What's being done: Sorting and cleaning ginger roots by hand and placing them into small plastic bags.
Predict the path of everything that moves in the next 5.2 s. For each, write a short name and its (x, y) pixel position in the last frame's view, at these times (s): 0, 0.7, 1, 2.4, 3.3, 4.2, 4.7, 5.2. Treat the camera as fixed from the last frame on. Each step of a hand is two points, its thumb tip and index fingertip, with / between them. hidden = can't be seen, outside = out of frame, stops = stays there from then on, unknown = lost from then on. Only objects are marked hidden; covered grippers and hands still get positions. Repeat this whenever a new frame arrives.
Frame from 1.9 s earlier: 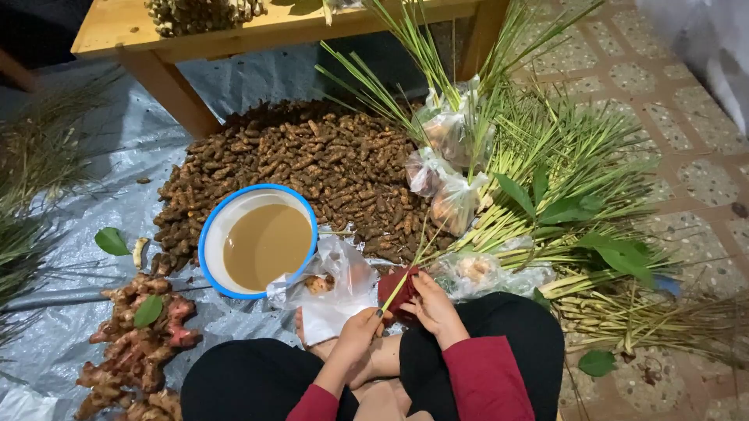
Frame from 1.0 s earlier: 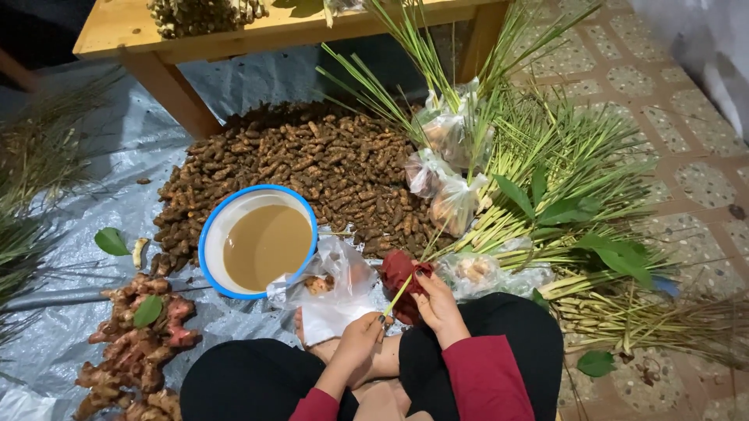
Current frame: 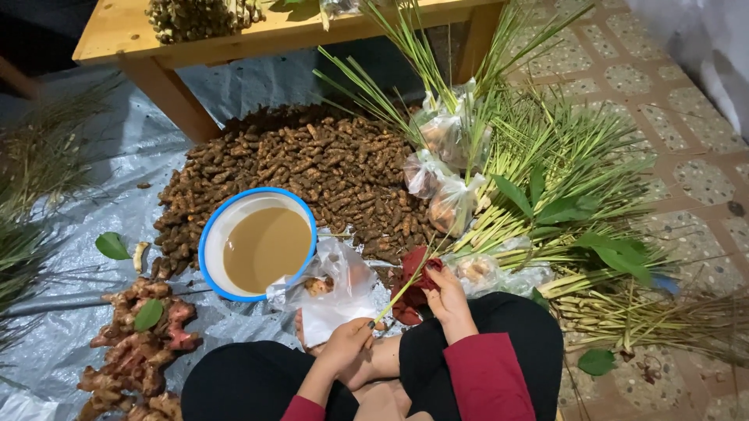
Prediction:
dark red cloth: (419, 268) (434, 261) (437, 263) (415, 270) (412, 269) (384, 285) (380, 304) (372, 307)
forked lemongrass stalk: (415, 275) (388, 287) (360, 263) (422, 257) (421, 270) (402, 253) (359, 258) (325, 268)
left hand: (369, 327)/(383, 329) (340, 333)/(353, 338) (316, 328)/(331, 329) (386, 340)/(392, 332) (385, 340)/(388, 339) (378, 331)/(375, 324) (369, 292)/(358, 278) (339, 281)/(337, 280)
right hand: (432, 271)/(430, 261) (446, 265)/(445, 256) (455, 262)/(448, 255) (436, 267)/(419, 255) (427, 270)/(421, 261) (393, 288)/(387, 277) (381, 306)/(373, 291) (375, 314)/(366, 301)

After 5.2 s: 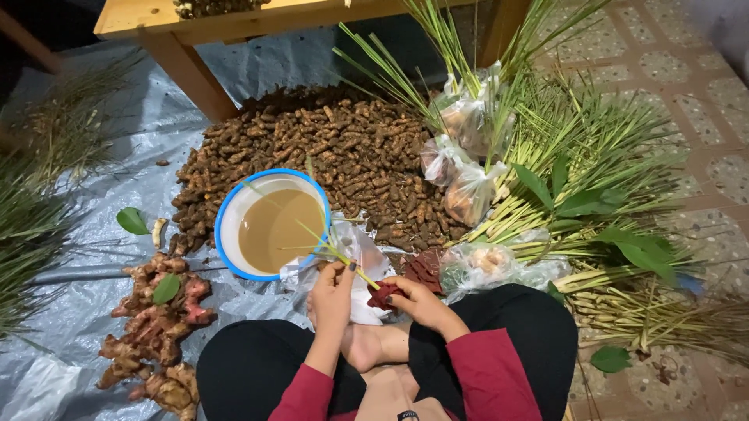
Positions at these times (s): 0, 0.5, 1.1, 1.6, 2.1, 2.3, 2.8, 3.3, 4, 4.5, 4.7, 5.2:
dark red cloth: (385, 295) (387, 292) (371, 297) (371, 297) (393, 291) (421, 267) (541, 218) (537, 220) (540, 218) (531, 229) (522, 231) (428, 272)
forked lemongrass stalk: (338, 254) (300, 256) (249, 272) (284, 271) (284, 279) (279, 284) (283, 294) stops
straight lemongrass stalk: hidden hidden hidden hidden hidden hidden hidden hidden (519, 195) (483, 234) (462, 235) (431, 244)
left hand: (353, 267)/(351, 266) (313, 262)/(315, 262) (265, 266)/(267, 264) (306, 263)/(310, 257) (311, 275)/(309, 276) (312, 287)/(311, 299) (377, 256)/(384, 247) (476, 234)/(475, 241) (496, 224)/(491, 228) (433, 273)/(435, 275) (411, 288)/(420, 290) (388, 306)/(394, 307)
right hand: (388, 301)/(379, 288) (392, 301)/(382, 286) (380, 286)/(378, 265) (359, 283)/(361, 266) (396, 269)/(391, 266) (436, 243)/(425, 243) (565, 222)/(563, 210) (542, 217)/(547, 215) (547, 212)/(552, 210) (544, 232)/(545, 225) (543, 239)/(543, 228) (451, 274)/(445, 247)

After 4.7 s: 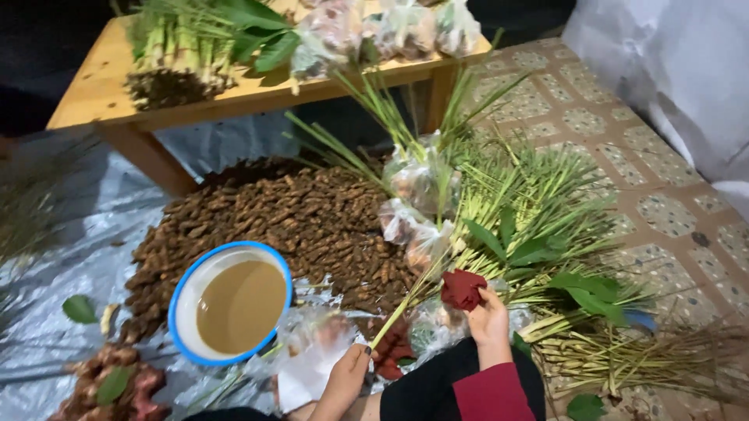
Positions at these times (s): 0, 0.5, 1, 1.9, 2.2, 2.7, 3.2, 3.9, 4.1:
dark red cloth: (462, 289) (375, 343) (359, 347) (388, 320) (409, 303) (409, 306) (338, 358) (332, 359) (328, 364)
straight lemongrass stalk: (410, 297) (379, 311) (371, 333) (372, 336) (360, 347) (322, 328) (344, 309) (357, 313) (335, 316)
left hand: (365, 356)/(375, 358) (341, 381)/(348, 380) (331, 409)/(334, 402) outside outside (265, 411)/(284, 410) (318, 389)/(318, 376) (334, 403)/(330, 385) (320, 383)/(314, 367)
right hand: (483, 293)/(482, 283) (399, 340)/(393, 312) (381, 338)/(382, 323) (403, 309)/(401, 298) (421, 293)/(417, 286) (439, 299)/(431, 290) (368, 343)/(356, 333) (353, 348)/(344, 335) (346, 360)/(338, 342)

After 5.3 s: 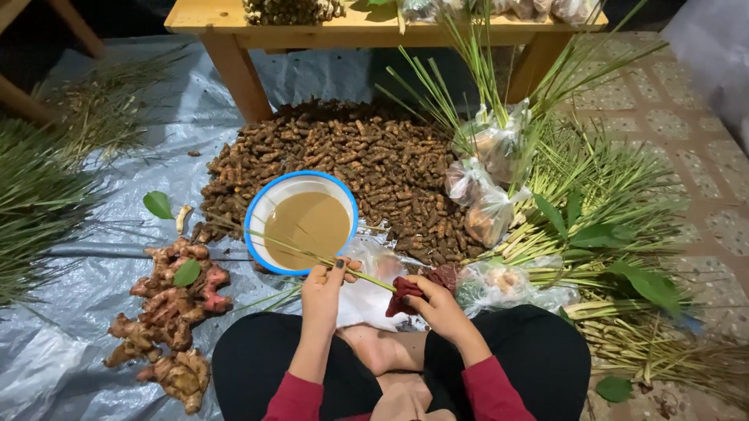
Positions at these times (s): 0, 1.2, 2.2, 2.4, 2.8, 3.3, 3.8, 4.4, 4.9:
dark red cloth: (405, 296) hidden hidden hidden hidden (412, 307) (412, 307) (414, 307) (433, 290)
straight lemongrass stalk: (321, 261) (248, 289) (289, 287) (293, 288) (297, 289) (299, 289) (283, 285) (282, 290) (273, 293)
clear plastic bag with ginger: (369, 264) (342, 261) (356, 275) (358, 276) (364, 278) (363, 273) (360, 259) stops
left hand: (342, 261)/(348, 261) (269, 278)/(275, 276) (316, 278)/(320, 274) (327, 279)/(329, 273) (330, 283)/(327, 285) (320, 283)/(318, 276) (312, 284)/(318, 290) (325, 290)/(309, 292) (349, 310)/(345, 294)
right hand: (403, 300)/(397, 284) (355, 260)/(355, 253) (382, 285)/(382, 281) (381, 288)/(381, 281) (374, 296)/(376, 285) (394, 255)/(390, 249) (431, 241)/(418, 235) (421, 302)/(421, 304) (452, 279)/(447, 271)

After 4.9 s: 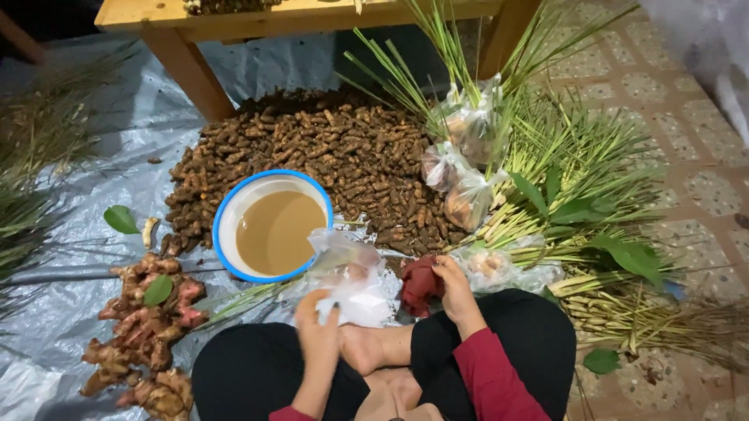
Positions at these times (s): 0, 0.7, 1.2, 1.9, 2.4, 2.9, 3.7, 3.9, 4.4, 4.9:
dark red cloth: (419, 283) (398, 303) (398, 287) (485, 223) (482, 227) (476, 230) (455, 246) (439, 256) (419, 275) (407, 280)
small brown ginger root: hidden hidden hidden hidden hidden hidden (406, 243) (399, 261) (386, 280) (386, 277)
left hand: (333, 312)/(328, 296) (386, 308)/(382, 297) (381, 305)/(378, 292) (389, 280)/(395, 267) (421, 233)/(420, 223) (419, 224)/(413, 210) (398, 239)/(398, 241) (386, 257)/(390, 257) (370, 272)/(376, 277) (389, 288)/(384, 273)
right hand: (438, 269)/(433, 260) (409, 292)/(409, 285) (411, 279)/(396, 276) (509, 221)/(485, 211) (503, 222)/(490, 222) (498, 226)/(486, 224) (469, 231)/(454, 235) (442, 240)/(436, 241) (428, 255)/(420, 253) (409, 271)/(405, 269)

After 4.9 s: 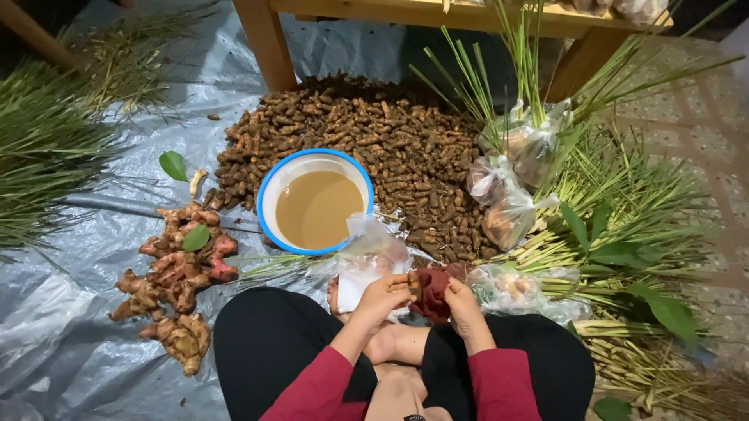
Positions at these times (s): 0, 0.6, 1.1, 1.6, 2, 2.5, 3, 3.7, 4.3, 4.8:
left hand: (414, 295)/(411, 278) (415, 301)/(413, 284) (417, 298)/(413, 284) (408, 288)/(410, 278) (410, 284)/(409, 277) (412, 286)/(412, 280) (412, 287)/(411, 282) (412, 280)/(408, 276) stops
right hand: (435, 283)/(431, 279) (425, 292)/(421, 290) (427, 292)/(426, 292) (443, 273)/(437, 278) (435, 283)/(429, 289) (426, 293)/(425, 293) (421, 293)/(422, 291) (423, 295)/(424, 282) (426, 292)/(425, 290) (451, 280)/(445, 278)

